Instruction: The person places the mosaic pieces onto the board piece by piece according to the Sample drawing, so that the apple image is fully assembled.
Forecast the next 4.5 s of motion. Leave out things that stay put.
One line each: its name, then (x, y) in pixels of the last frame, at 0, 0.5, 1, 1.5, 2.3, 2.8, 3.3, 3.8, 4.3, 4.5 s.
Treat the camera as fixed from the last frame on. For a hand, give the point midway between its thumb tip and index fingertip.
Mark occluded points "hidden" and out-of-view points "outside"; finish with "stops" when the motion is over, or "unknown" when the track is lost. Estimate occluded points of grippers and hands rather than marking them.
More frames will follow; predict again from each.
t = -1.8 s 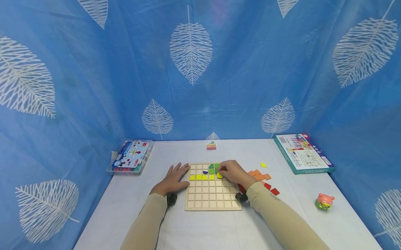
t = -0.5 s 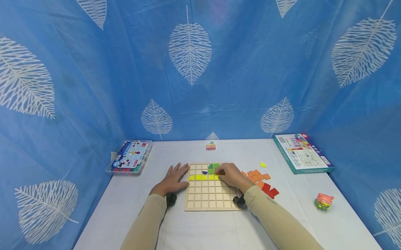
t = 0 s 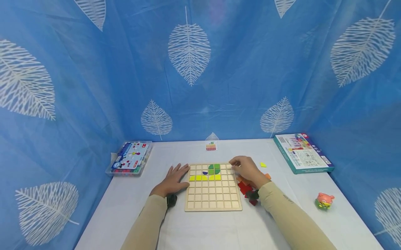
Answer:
yellow rounded tile: (263, 165) (262, 164) (260, 164) (257, 165) (239, 168) (225, 176) stops
right hand: (233, 166) (266, 165) (263, 167) (260, 166) (241, 168) (228, 175) (226, 177) (226, 177) (241, 167) (247, 169)

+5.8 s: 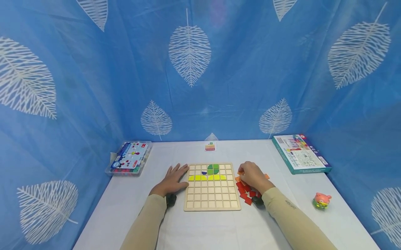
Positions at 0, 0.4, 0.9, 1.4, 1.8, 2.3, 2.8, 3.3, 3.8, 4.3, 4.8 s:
orange square tile: (241, 174) (238, 172) (209, 183) (194, 185) stops
right hand: (241, 175) (238, 174) (210, 184) (194, 187) (192, 186) (192, 186) (209, 177) (241, 179) (239, 181) (239, 181) (234, 178)

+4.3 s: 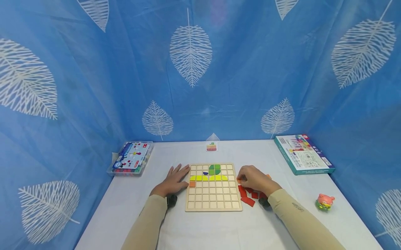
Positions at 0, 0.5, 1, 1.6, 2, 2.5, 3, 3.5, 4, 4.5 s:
orange square tile: (239, 181) (235, 176) (206, 185) (198, 184) stops
orange square tile: (252, 173) (252, 173) (252, 173) (252, 173) (252, 173) (252, 173) (251, 174) (250, 174) (244, 172) (217, 179)
right hand: (241, 182) (236, 179) (206, 187) (199, 187) (213, 180) (250, 175) (252, 176) (250, 177) (243, 175) (218, 182)

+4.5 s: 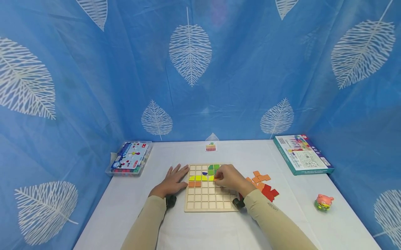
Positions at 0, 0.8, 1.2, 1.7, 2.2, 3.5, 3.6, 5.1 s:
orange square tile: (216, 179) (204, 184) stops
orange square tile: (249, 179) (249, 179) (249, 179) (249, 179) (249, 181) (221, 183) (215, 184) (211, 184)
right hand: (217, 182) (206, 185) (228, 177) (249, 181) (250, 182) (222, 184) (217, 186) (241, 181)

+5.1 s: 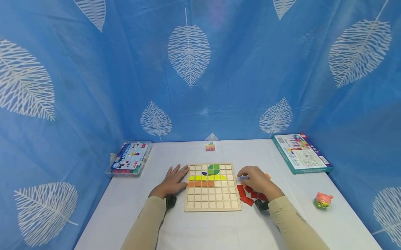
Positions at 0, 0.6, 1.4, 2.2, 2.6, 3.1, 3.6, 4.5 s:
orange square tile: hidden (245, 184) (247, 181) (225, 185) (218, 184) stops
right hand: (241, 181) (247, 186) (248, 183) (226, 187) (220, 187) (218, 186) (229, 181) (256, 176)

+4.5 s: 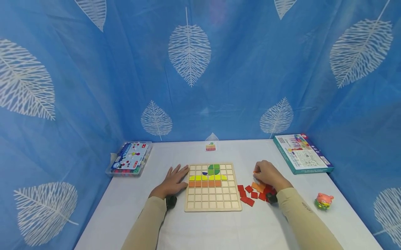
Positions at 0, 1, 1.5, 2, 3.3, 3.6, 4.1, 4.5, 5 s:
orange square tile: (256, 172) (241, 175) (233, 182) (224, 183) stops
orange square tile: (262, 177) (262, 177) (262, 177) (262, 177) (260, 179) (260, 179) (258, 179) (256, 179) (238, 181)
right hand: (256, 176) (241, 178) (234, 184) (226, 187) (259, 182) (260, 182) (258, 182) (256, 182) (239, 182)

